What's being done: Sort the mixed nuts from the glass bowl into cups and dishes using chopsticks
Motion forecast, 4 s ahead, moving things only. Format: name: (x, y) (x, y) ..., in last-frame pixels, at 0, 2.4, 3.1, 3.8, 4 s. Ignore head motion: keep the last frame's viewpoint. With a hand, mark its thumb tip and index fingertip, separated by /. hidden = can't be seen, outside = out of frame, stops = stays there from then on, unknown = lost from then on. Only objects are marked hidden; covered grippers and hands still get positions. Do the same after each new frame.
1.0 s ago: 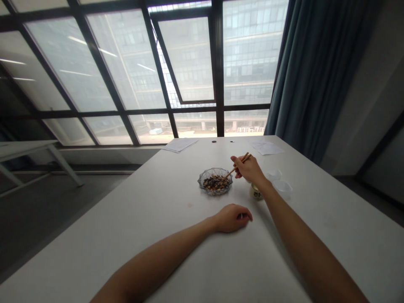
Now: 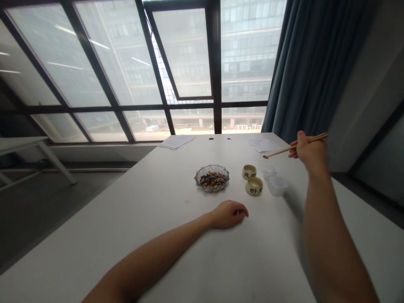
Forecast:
pair of wooden chopsticks: (295, 146) hidden (230, 167) (231, 165) (246, 154)

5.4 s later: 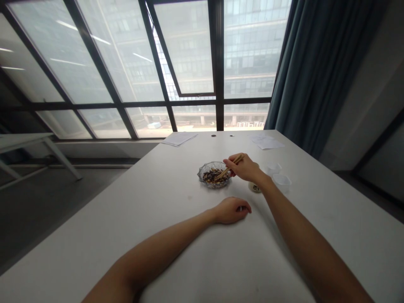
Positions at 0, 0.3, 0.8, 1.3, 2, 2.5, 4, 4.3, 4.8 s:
pair of wooden chopsticks: (230, 168) (231, 167) (275, 149) (280, 154) (279, 158) (257, 149) (219, 168) (222, 167) (225, 164)
right hand: (224, 160)/(229, 170) (225, 158)/(229, 169) (261, 140)/(264, 150) (265, 146)/(270, 153) (266, 150)/(273, 157) (249, 138)/(250, 149) (212, 164)/(222, 173) (216, 161)/(224, 172) (221, 158)/(227, 170)

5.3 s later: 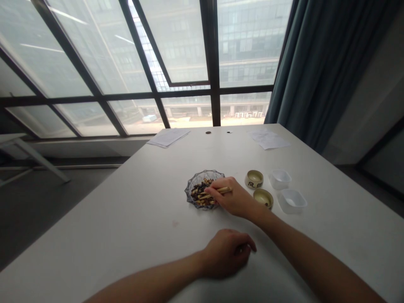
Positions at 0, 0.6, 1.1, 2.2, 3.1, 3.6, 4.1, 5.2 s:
pair of wooden chopsticks: (215, 194) (228, 179) (234, 174) (321, 169) (342, 153) (350, 150) (353, 148) (256, 166)
small brown nut: hidden hidden (211, 187) (288, 195) (291, 200) stops
left hand: (246, 251)/(255, 253) (246, 251)/(256, 253) (246, 251)/(256, 254) (245, 253)/(255, 254) (253, 187)/(262, 173) (251, 182)/(265, 172) (254, 186)/(263, 174) outside
right hand: (206, 189)/(218, 201) (222, 166)/(223, 178) (226, 164)/(229, 176) (304, 155)/(308, 164) (321, 140)/(321, 149) (329, 135)/(327, 146) (332, 132)/(329, 143) (248, 154)/(249, 168)

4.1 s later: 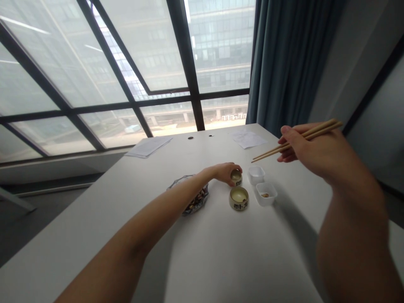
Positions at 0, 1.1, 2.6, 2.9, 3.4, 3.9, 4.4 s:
pair of wooden chopsticks: (297, 141) (223, 167) (317, 120) (315, 121) (220, 169) (212, 179) (250, 150)
left hand: (233, 186)/(241, 173) (248, 302)/(247, 299) (263, 181)/(255, 172) (261, 174)/(253, 160) (260, 293)/(262, 281) (252, 287)/(258, 279) (251, 284)/(259, 277)
right hand: (280, 129)/(280, 139) (213, 156)/(218, 170) (322, 95)/(298, 116) (318, 96)/(294, 117) (212, 156)/(214, 171) (205, 168)/(209, 181) (245, 133)/(244, 149)

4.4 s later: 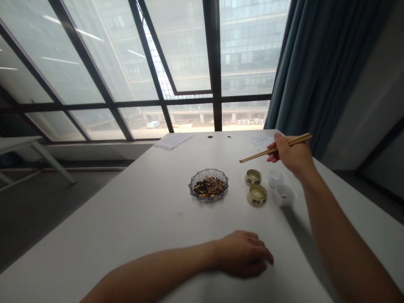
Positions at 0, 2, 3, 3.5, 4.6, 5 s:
pair of wooden chopsticks: (276, 149) (223, 167) (321, 157) (242, 166) (219, 187) (220, 184)
right hand: (273, 133)/(270, 148) (222, 152)/(223, 165) (307, 141)/(310, 155) (238, 154)/(237, 165) (213, 177)/(215, 187) (215, 176)/(217, 185)

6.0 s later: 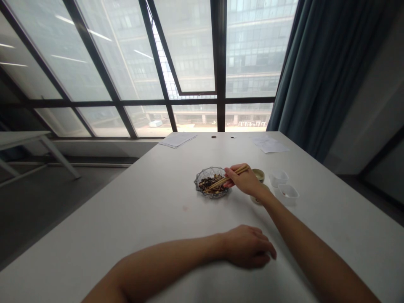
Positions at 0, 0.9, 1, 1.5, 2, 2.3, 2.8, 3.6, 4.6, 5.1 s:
pair of wooden chopsticks: (227, 178) (224, 181) (224, 181) (223, 181) (224, 182) (224, 182) (223, 182) (241, 166) (282, 149) (238, 169)
right hand: (223, 169)/(225, 178) (221, 172)/(221, 180) (220, 172)/(221, 180) (219, 173)/(221, 182) (220, 174)/(221, 183) (219, 173)/(221, 182) (219, 174)/(219, 183) (234, 154)/(234, 165) (276, 134)/(273, 145) (231, 159)/(230, 170)

